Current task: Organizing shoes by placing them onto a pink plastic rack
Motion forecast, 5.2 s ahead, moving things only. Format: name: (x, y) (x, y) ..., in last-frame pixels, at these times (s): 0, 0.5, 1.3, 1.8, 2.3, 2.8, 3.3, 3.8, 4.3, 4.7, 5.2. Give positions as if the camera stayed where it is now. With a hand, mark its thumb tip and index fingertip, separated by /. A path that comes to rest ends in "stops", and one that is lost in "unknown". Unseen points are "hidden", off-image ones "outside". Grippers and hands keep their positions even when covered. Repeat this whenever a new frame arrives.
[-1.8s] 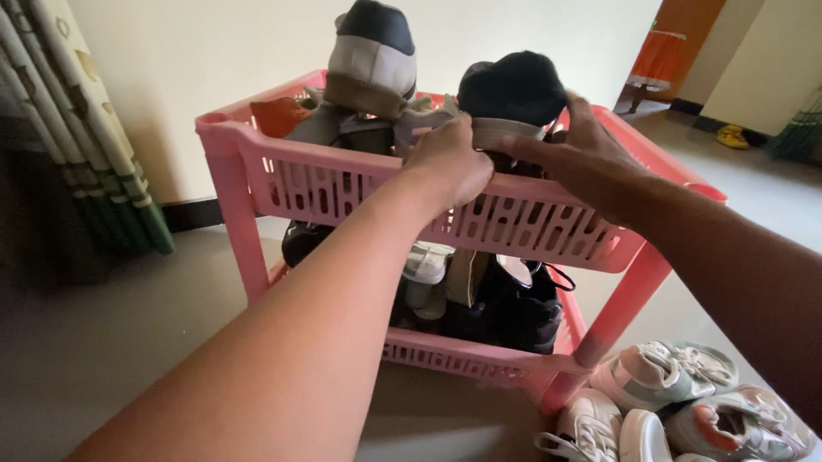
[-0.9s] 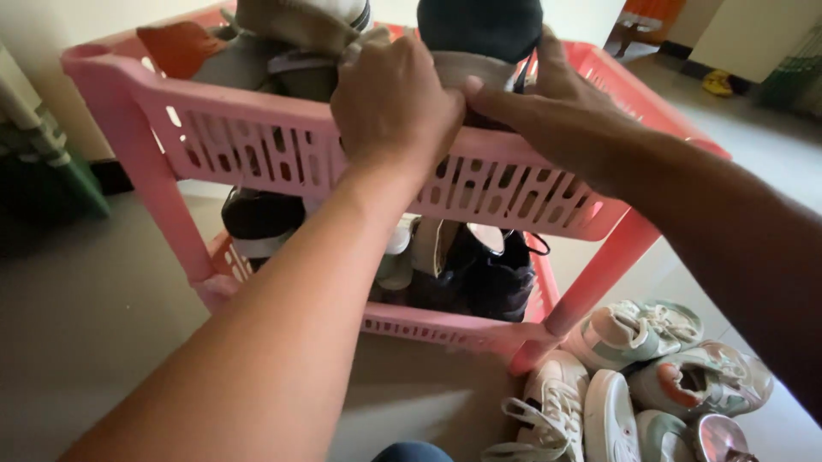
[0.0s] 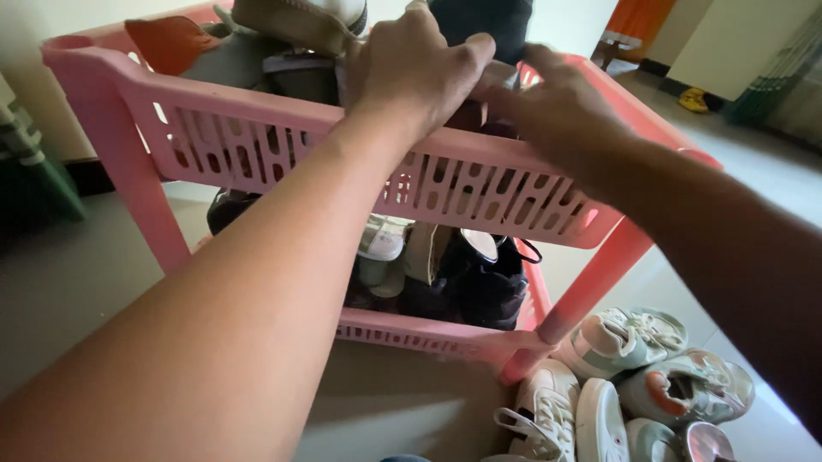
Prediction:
black sneaker with pale sole: (485, 32) (484, 42) (483, 32) (479, 27) (482, 20) (490, 17) (479, 10) stops
left hand: (477, 49)/(427, 36) (463, 31)/(425, 75) (461, 21)/(422, 22) (441, 38)/(432, 7) (440, 22)/outside (473, 47)/outside (472, 40)/outside (473, 58)/outside (478, 66)/outside stops
right hand: (482, 85)/(503, 61) (452, 101)/(528, 23) (469, 71)/(514, 21) (463, 79)/(516, 24) (479, 71)/(531, 8) (478, 64)/(542, 21) (494, 88)/(513, 20) (517, 70)/(528, 30) (530, 76)/(515, 51) (552, 36)/(540, 28) (546, 32)/(534, 32)

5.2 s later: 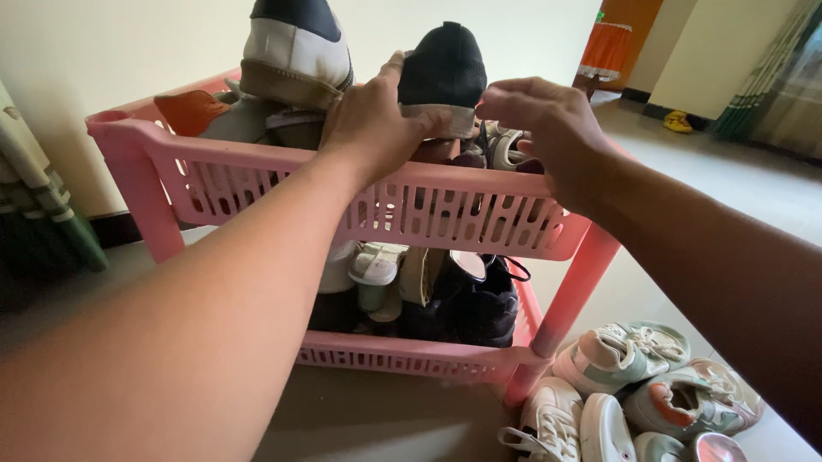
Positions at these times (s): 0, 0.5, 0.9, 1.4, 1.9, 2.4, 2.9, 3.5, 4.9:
white sneaker with navy heel and gum sole: (551, 425) (551, 425) (551, 425) (551, 425) (551, 425) (551, 425) (551, 425) (551, 425) outside
left hand: (443, 120)/(392, 49) (457, 121)/(391, 51) (448, 119)/(394, 50) (446, 118)/(395, 50) (443, 121)/(394, 53) (457, 112)/(393, 58) (439, 137)/(392, 74) (429, 231)/(416, 146) outside/(516, 443)
right hand: (495, 93)/(490, 91) (495, 88)/(497, 89) (513, 69)/(510, 79) (519, 69)/(511, 81) (516, 71)/(508, 83) (463, 127)/(482, 103) (455, 158)/(476, 105) (449, 263)/(463, 162) outside/(579, 445)

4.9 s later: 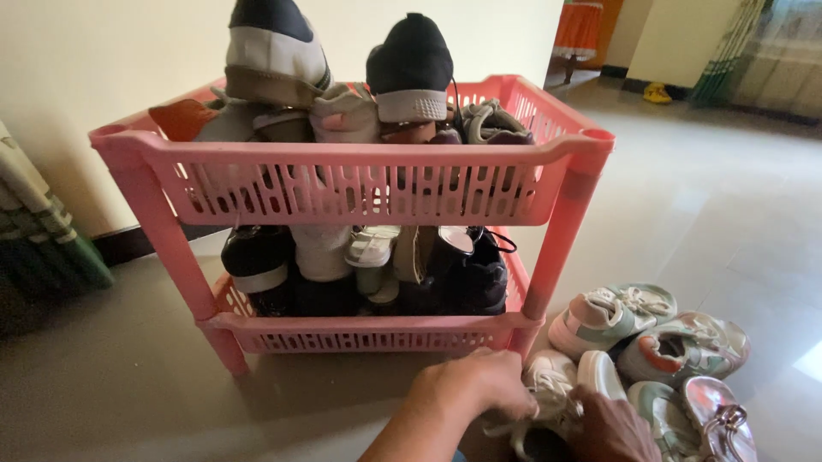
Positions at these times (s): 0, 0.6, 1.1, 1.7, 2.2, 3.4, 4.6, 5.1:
white sneaker with navy heel and gum sole: (547, 406) (523, 349) (536, 321) (532, 283) (532, 246) (576, 253) (570, 281) (568, 249)
left hand: (524, 414)/(506, 389) (539, 296)/(513, 297) (495, 248)/(475, 248) (471, 201)/(457, 199) (460, 149)/(448, 146) (497, 97)/(485, 175) (475, 52)/(482, 115) (430, 38)/(411, 106)
right hand: (570, 417)/(571, 393) (550, 273)/(545, 277) (518, 225)/(520, 215) (563, 175)/(542, 186) (590, 155)/(579, 188) (628, 151)/(604, 127) (553, 129)/(516, 154) (541, 238)/(522, 241)

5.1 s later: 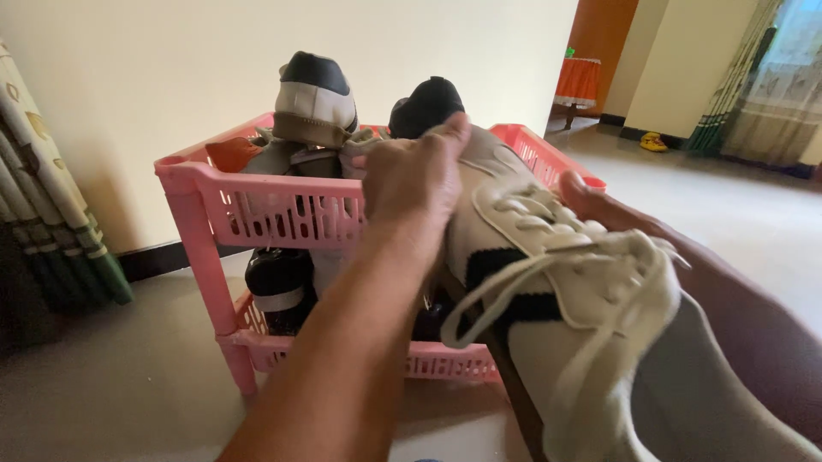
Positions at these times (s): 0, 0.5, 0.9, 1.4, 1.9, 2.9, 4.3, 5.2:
white sneaker with navy heel and gum sole: (572, 289) (562, 271) (593, 249) (584, 230) (564, 165) (520, 148) (494, 130) (496, 128)
left hand: (467, 113)/(445, 161) (442, 101)/(424, 135) (509, 123)/(536, 169) (573, 182)/(576, 214) (547, 113)/(543, 139) (452, 196)/(440, 191) (447, 191)/(438, 119) (456, 191)/(442, 132)
right hand: (547, 277)/(529, 279) (685, 317)/(620, 268) (609, 289)/(557, 193) (592, 179)/(565, 169) (673, 121)/(591, 139) (525, 155)/(553, 118) (505, 168)/(537, 89) (481, 163)/(546, 105)

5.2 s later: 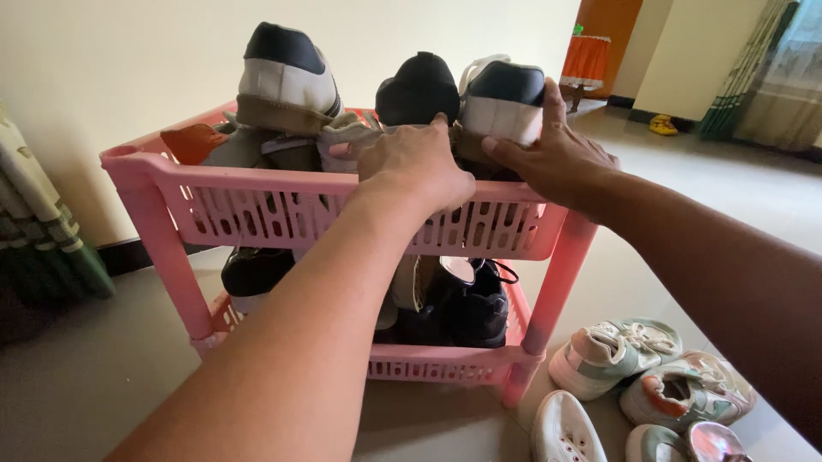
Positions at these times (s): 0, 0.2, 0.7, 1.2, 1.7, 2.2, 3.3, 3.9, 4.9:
right hand: (484, 149)/(559, 80) (480, 148)/(560, 83) (480, 163)/(555, 81) (478, 162)/(564, 71) (480, 164)/(564, 71) (487, 160)/(572, 68) (494, 147)/(565, 73) (497, 147)/(563, 75) (488, 162)/(551, 78)

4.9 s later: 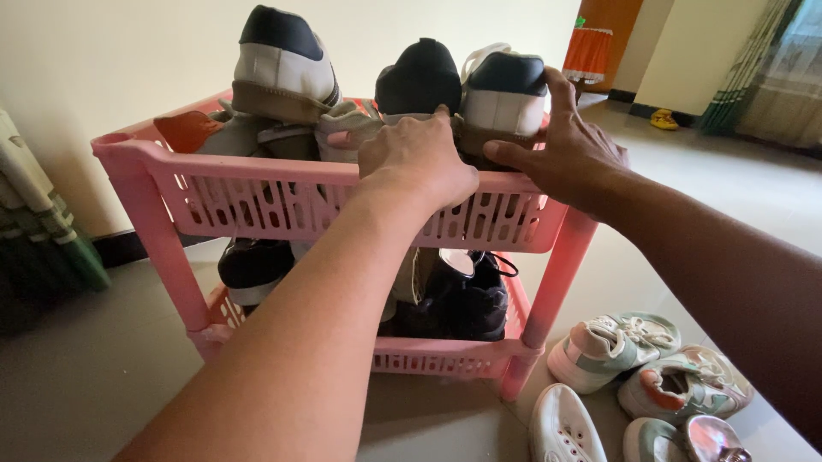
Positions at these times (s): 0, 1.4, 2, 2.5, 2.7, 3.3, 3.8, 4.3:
left hand: (456, 177)/(440, 106) (457, 178)/(441, 108) (455, 178)/(437, 165) (455, 178)/(436, 159) (451, 177)/(435, 144) (445, 182)/(437, 118) (445, 181)/(437, 133) (448, 182)/(437, 128)

